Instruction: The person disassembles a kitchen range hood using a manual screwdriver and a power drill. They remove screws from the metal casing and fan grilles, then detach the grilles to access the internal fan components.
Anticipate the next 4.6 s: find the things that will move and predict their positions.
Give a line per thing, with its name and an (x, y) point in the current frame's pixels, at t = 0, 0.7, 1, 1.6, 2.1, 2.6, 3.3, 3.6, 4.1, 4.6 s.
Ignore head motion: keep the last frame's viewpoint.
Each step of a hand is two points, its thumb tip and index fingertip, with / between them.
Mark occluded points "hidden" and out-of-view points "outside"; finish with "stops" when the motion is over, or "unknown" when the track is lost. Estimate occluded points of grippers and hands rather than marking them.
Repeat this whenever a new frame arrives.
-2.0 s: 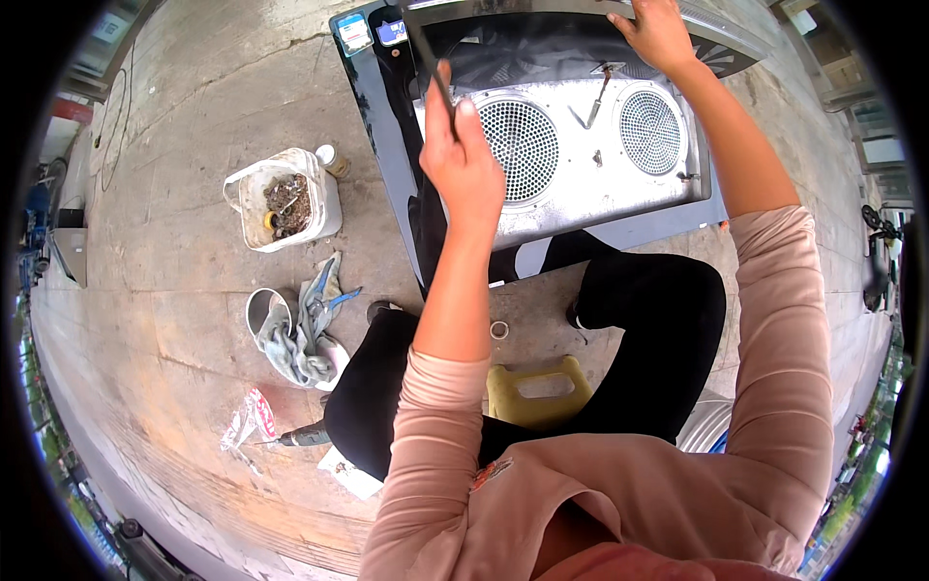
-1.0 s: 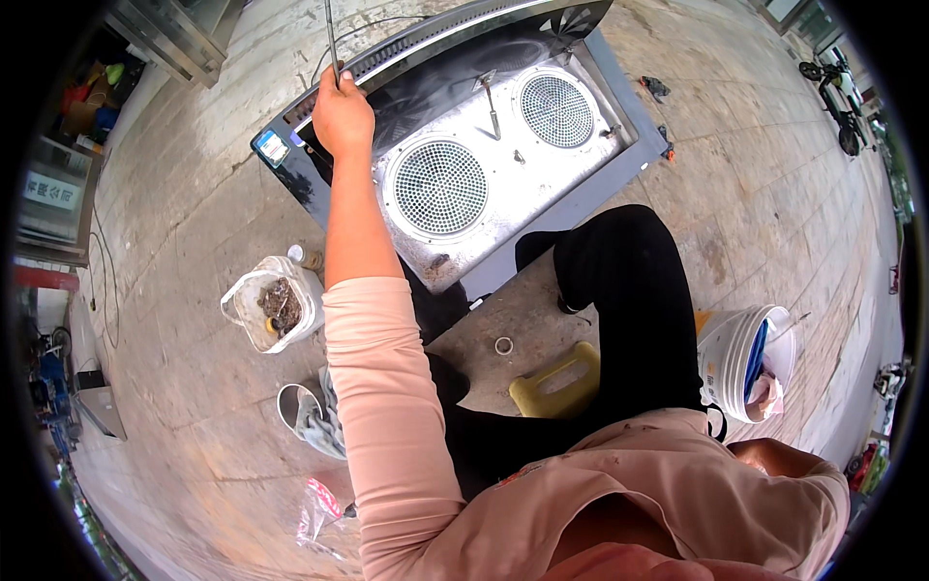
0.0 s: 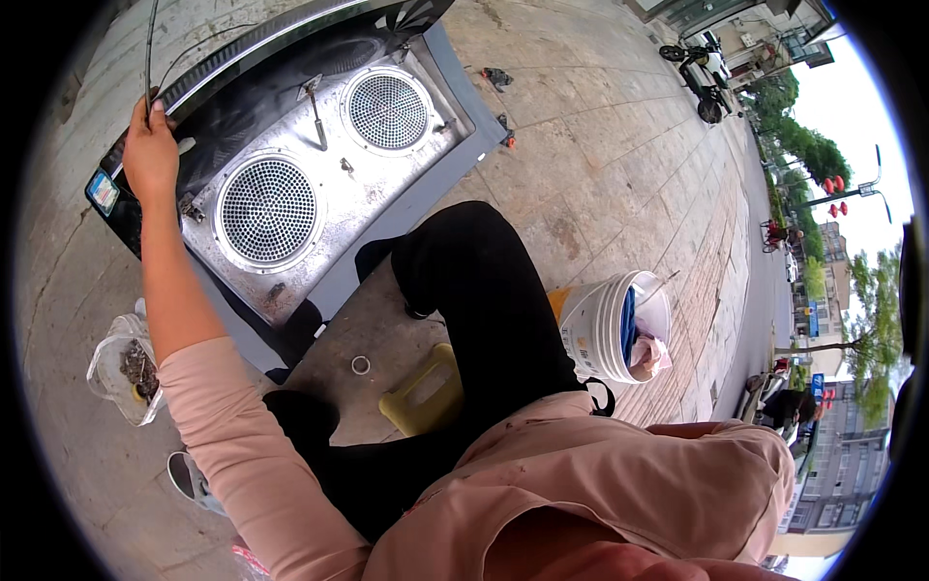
long screwdriver with green handle: (148, 90) (183, 173) (270, 285) (261, 277) (267, 275) stops
black glass range hood lid: (283, 51) (263, 80) (251, 89) (235, 112) stops
left hand: (168, 103)/(166, 95) (196, 178)/(182, 161) (295, 320)/(286, 313) (278, 302)/(272, 297) unknown
right hand: (621, 446)/(630, 442) (268, 63)/(266, 30) (264, 40)/(264, 7) (258, 37)/(258, 5) (256, 39)/(258, 5) (257, 39)/(264, 9) stops

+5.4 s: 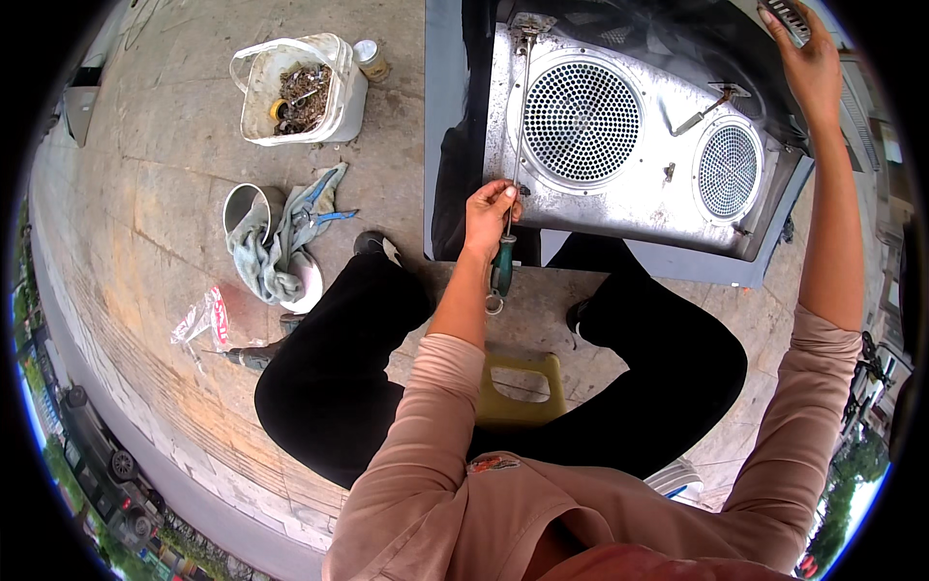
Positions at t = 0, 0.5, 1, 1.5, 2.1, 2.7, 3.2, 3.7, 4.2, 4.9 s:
long screwdriver with green handle: (517, 168) (513, 162) (513, 158) (511, 154) (514, 153) (517, 152) (516, 153) (525, 151) (525, 145) (529, 140)
left hand: (514, 188)/(518, 187) (517, 181)/(511, 181) (515, 180)/(513, 181) (508, 174)/(510, 173) (515, 172)/(513, 172) (520, 169)/(519, 169) (523, 168)/(516, 166) (528, 168)/(529, 168) (525, 158)/(526, 158) (528, 152)/(531, 153)

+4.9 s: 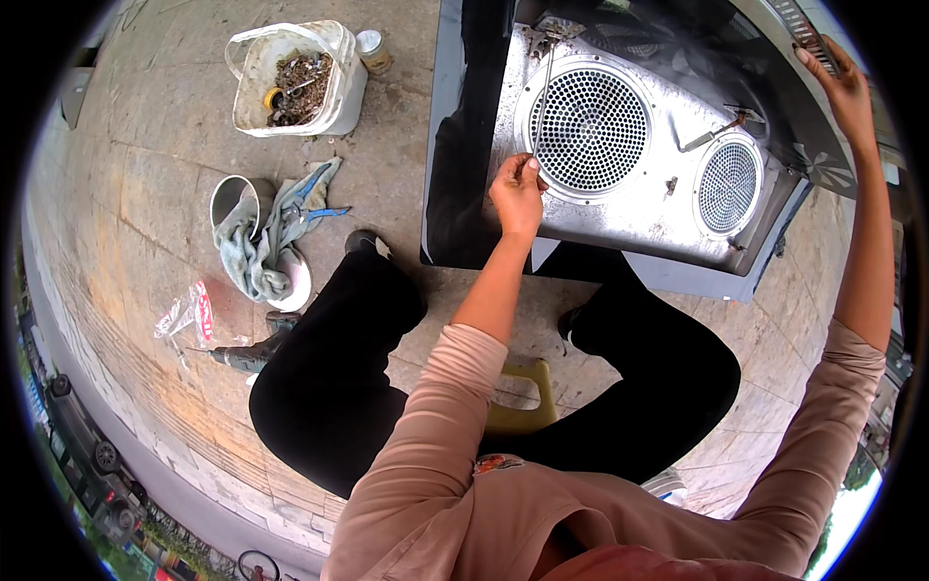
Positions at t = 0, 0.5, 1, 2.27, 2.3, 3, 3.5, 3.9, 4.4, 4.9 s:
long screwdriver with green handle: (536, 148) (536, 140) (534, 142) (532, 140) (532, 140) (406, 163) (404, 136) (404, 170) stops
black glass range hood lid: (700, 46) (700, 37) (701, 28) (696, 39) (696, 39) (715, 40) (733, 50) (730, 45) (733, 53) (736, 58)
left hand: (534, 160)/(535, 161) (533, 156)/(525, 156) (536, 151)/(524, 147) (533, 143)/(532, 145) (533, 144)/(531, 145) (409, 162)/(418, 158) (432, 120)/(425, 112) (534, 49)/(544, 51) (534, 48)/(549, 54) (381, 139)/(390, 145)

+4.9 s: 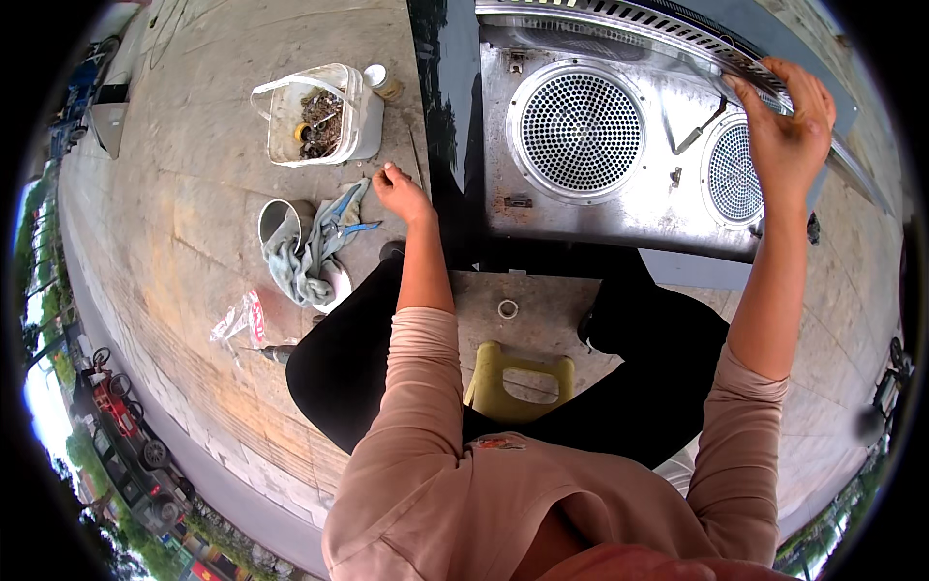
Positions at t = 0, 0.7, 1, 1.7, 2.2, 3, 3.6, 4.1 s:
black glass range hood lid: (671, 35) (687, 37) (736, 79) (740, 98) (740, 97) (746, 103) (749, 106) (755, 105)
left hand: (392, 162)/(401, 166) (384, 149)/(376, 139) (387, 133)/(392, 111) (457, 143)/(459, 122) (465, 142)/(466, 123) (506, 163)/(506, 147) (544, 161)/(531, 137) (458, 118)/(445, 86)
right hand: (738, 79)/(766, 65) (740, 80)/(766, 66) (735, 88)/(769, 86) (739, 98)/(768, 94) (740, 95)/(771, 90) (731, 87)/(756, 82) (727, 81)/(750, 75) (724, 81)/(746, 77)

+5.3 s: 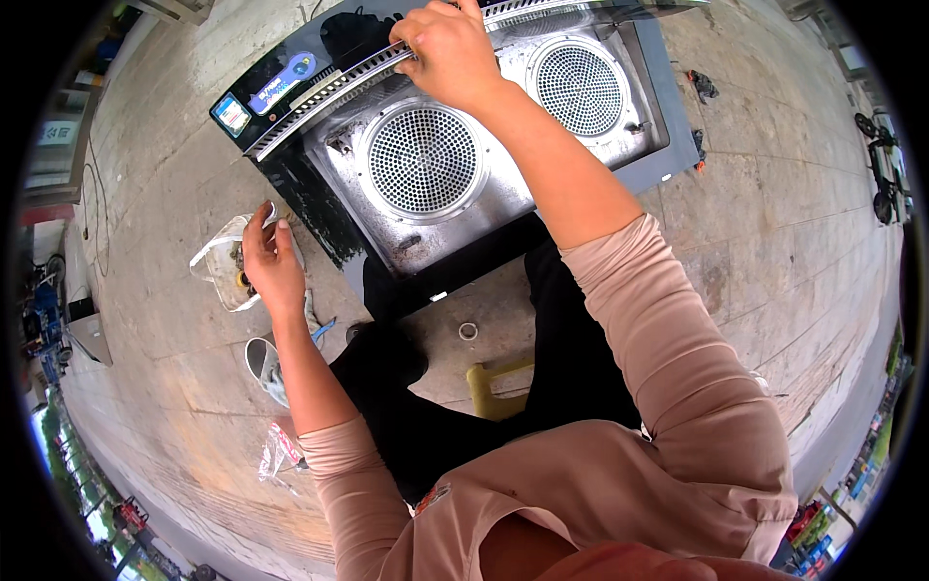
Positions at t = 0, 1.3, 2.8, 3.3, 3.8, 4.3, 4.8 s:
long screwdriver with green handle: (357, 286) (357, 286) (357, 286) (360, 302) (254, 329) (458, 127) (524, 111)
black glass range hood lid: (450, 36) hidden (535, 22) (564, 10) (423, 69) (375, 85) (417, 63)
left hand: (280, 223)/(268, 204) (313, 474)/(307, 490) (281, 327)/(274, 311) (387, 326)/(385, 321) (252, 364)/(246, 324) (472, 130)/(446, 124) (525, 82)/(505, 93)

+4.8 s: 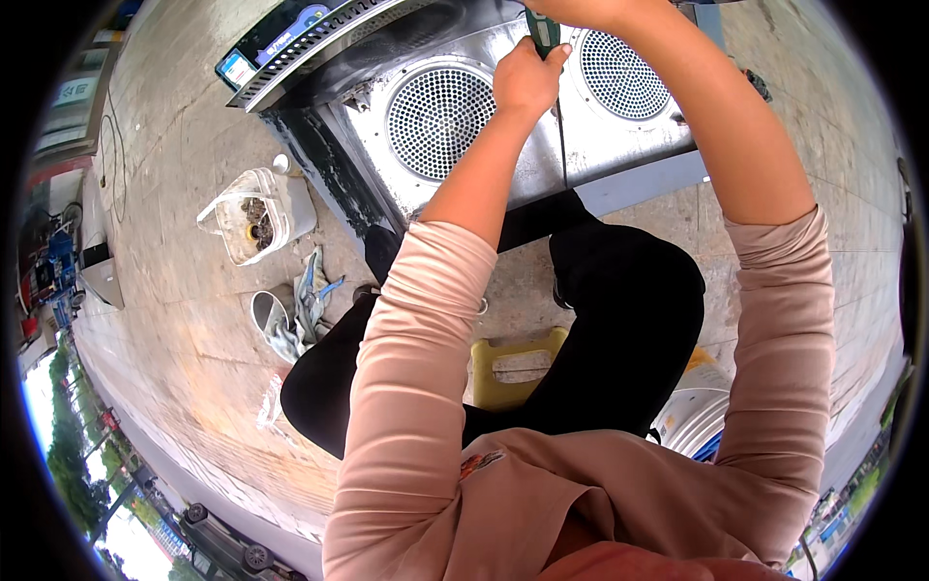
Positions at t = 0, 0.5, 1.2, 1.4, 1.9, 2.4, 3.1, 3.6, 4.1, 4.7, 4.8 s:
long screwdriver with green handle: (556, 84) (562, 89) (554, 106) stops
black glass range hood lid: (436, 22) (469, 23) (487, 17) outside (437, 37) stops
cordless power drill: (320, 419) (320, 419) (320, 419) (320, 419) (354, 439) (347, 438) (281, 503) (308, 551) (334, 570) (335, 554) (334, 551)
stained white paper sheet: (340, 465) (340, 465) (340, 465) (340, 465) (340, 465) (340, 465) (270, 493) (310, 469) (349, 441) (352, 464) (353, 458)
left hand: (560, 52)/(536, 62) (584, 60)/(557, 70) (466, 131)/(426, 88) (232, 296)/(217, 284) (359, 409)/(363, 425) (348, 429)/(350, 432) (272, 520)/(269, 510) (303, 574)/(295, 558) outside outside/(329, 562) outside/(330, 559)
right hand: outside outside outside outside (500, 164)/(476, 133) (482, 313)/(457, 298) (455, 351)/(434, 339) (298, 497)/(269, 492) (316, 469)/(319, 463) (322, 512)/(311, 494) (320, 505)/(312, 490)

